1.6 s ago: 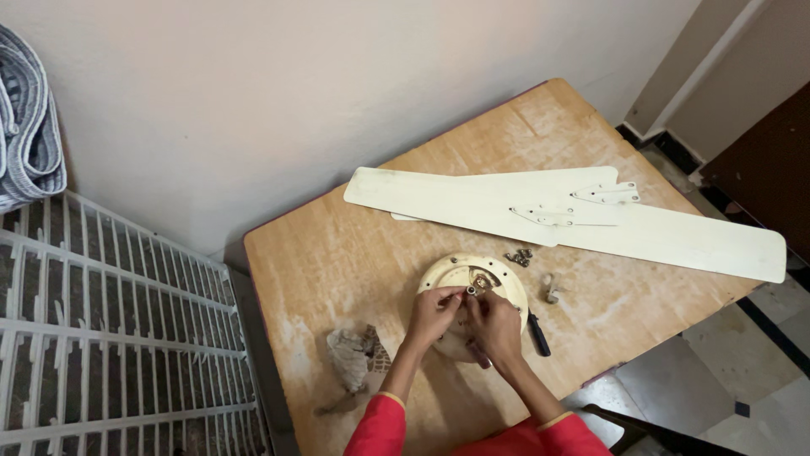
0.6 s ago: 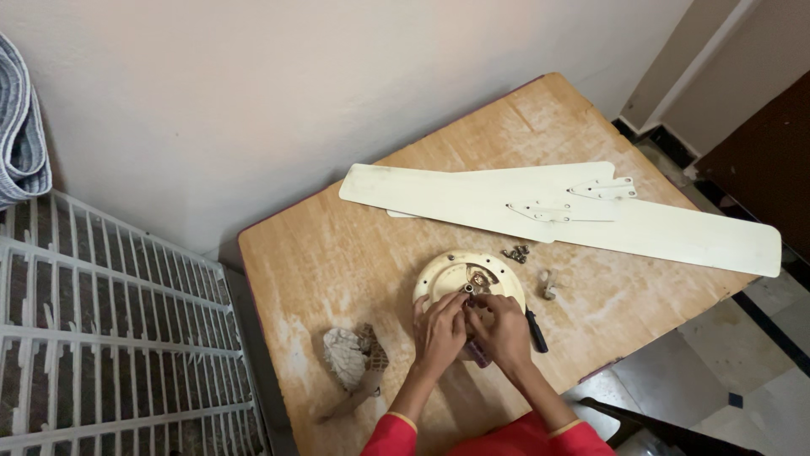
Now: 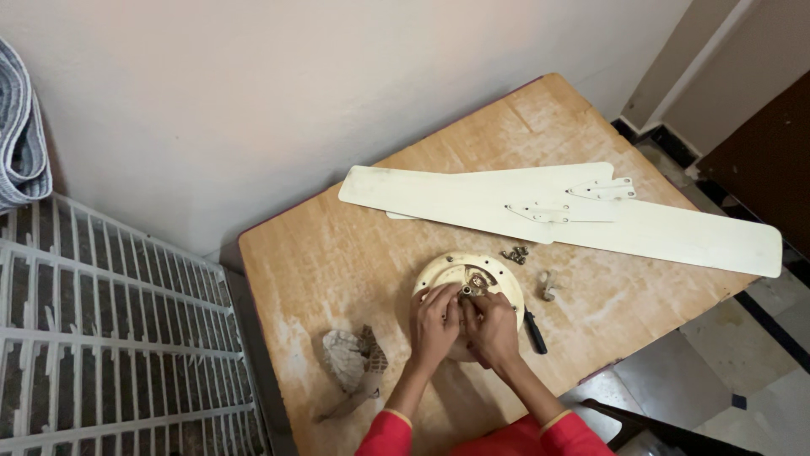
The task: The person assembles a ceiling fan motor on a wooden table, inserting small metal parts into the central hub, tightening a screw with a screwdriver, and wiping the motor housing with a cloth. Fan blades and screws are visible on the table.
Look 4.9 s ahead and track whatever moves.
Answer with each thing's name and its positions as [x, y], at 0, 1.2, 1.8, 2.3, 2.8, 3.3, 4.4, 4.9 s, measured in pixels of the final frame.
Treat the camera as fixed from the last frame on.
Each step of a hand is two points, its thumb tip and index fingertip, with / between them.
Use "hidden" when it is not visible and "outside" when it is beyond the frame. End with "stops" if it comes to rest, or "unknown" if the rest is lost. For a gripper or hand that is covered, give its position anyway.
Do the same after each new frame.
grey cylindrical capacitor: [480, 357] [467, 354] [467, 355] [466, 353] [461, 353] [452, 353] hidden hidden
left hand: [451, 300]/[457, 285] [456, 291]/[464, 281] [466, 310]/[460, 294] [461, 305]/[459, 292] [459, 306]/[458, 294] [453, 306]/[457, 294] [451, 298]/[452, 282] [446, 293]/[452, 286]
right hand: [468, 306]/[469, 303] [464, 310]/[472, 303] [488, 290]/[484, 277] [482, 302]/[468, 280] [476, 299]/[463, 276] [471, 296]/[465, 282] [473, 301]/[472, 282] [472, 299]/[465, 283]

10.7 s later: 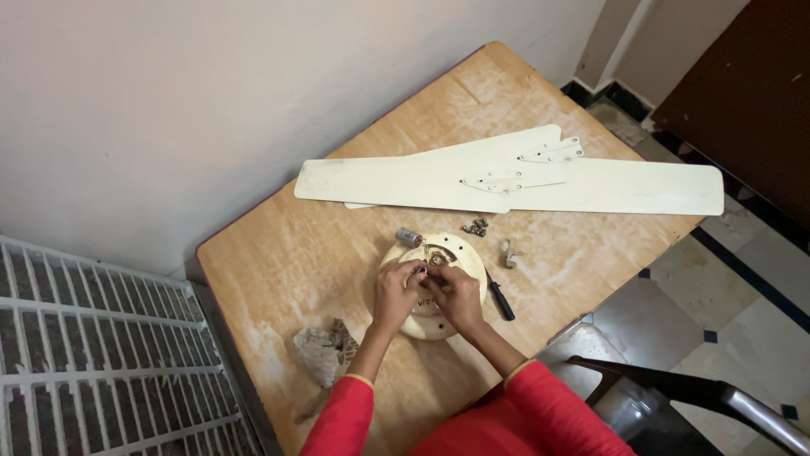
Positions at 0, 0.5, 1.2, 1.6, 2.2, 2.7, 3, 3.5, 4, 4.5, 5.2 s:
grey cylindrical capacitor: [408, 237] [412, 240] [391, 243] stops
small off-white plastic bracket: [509, 253] [509, 253] [509, 253] [508, 260] [462, 310] [434, 309] [424, 309] [419, 303] [417, 298] [416, 294] [416, 282]
left hand: [422, 273]/[423, 264] [421, 274]/[427, 263] [422, 285]/[429, 268] [441, 311]/[448, 300] [454, 314]/[448, 293] [427, 320]/[424, 308] [422, 321]/[418, 311] [416, 314]/[412, 306] [414, 311]/[409, 298] [413, 299]/[409, 280] [405, 282]/[408, 267]
right hand: [428, 281]/[431, 269] [436, 281]/[432, 269] [511, 255]/[523, 240] [503, 267]/[517, 259] [475, 320]/[468, 302] [452, 312]/[447, 297] [444, 308]/[439, 285] [435, 300]/[429, 279] [436, 296]/[431, 277] [436, 293]/[430, 276] [431, 288]/[422, 272]

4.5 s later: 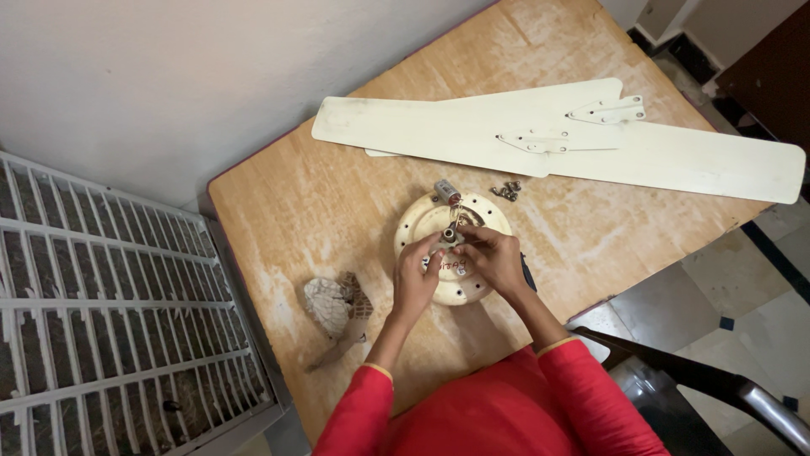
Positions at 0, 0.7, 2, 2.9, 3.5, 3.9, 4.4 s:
round cream fan motor housing: [453, 248] [453, 245] [431, 236] stops
small off-white plastic bracket: [447, 247] [447, 235] [425, 234] stops
left hand: [441, 251]/[438, 231] [434, 233]/[439, 217] [415, 235]/[420, 214] [418, 250]/[409, 217] [417, 246]/[414, 219] [421, 243]/[415, 217] [427, 233]/[419, 219]
right hand: [464, 247]/[460, 229] [459, 242]/[452, 224] [441, 234]/[430, 216] stops

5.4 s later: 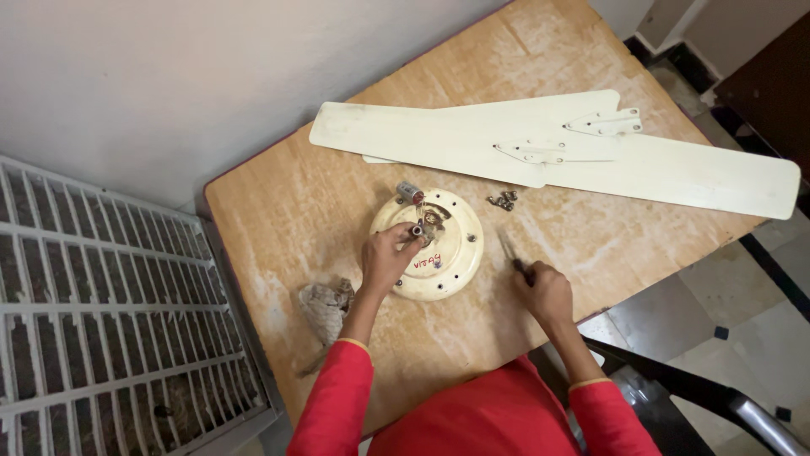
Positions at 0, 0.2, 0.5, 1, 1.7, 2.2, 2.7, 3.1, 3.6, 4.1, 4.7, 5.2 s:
black-handled screwdriver: [516, 263] [508, 262] [467, 281] [460, 270] [459, 272] [459, 272] [458, 271] [458, 271] [458, 271] [458, 268] stops
right hand: [515, 273]/[529, 274] [509, 279]/[518, 274] [476, 299]/[483, 290] [466, 287]/[474, 283] [464, 288]/[472, 287] [464, 288]/[472, 287] [464, 288]/[470, 288] [465, 288]/[472, 290] [465, 287]/[471, 288] [463, 284]/[469, 284] [463, 274]/[471, 274] [463, 274]/[470, 264]

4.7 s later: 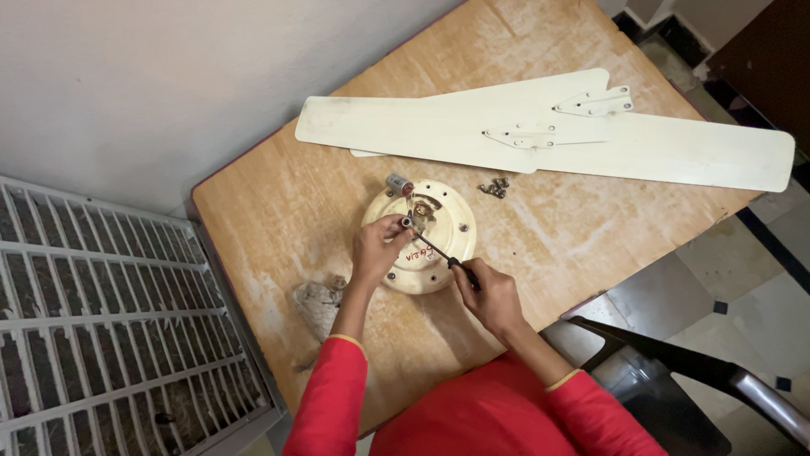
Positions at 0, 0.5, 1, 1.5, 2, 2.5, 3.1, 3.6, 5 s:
right hand: [456, 271]/[465, 270] [456, 270]/[463, 260] [455, 268]/[464, 260] [454, 266]/[464, 260] [452, 266]/[462, 261] [452, 257]/[457, 263] [460, 250]/[454, 267] [454, 258]/[462, 259] [453, 249]/[461, 255]

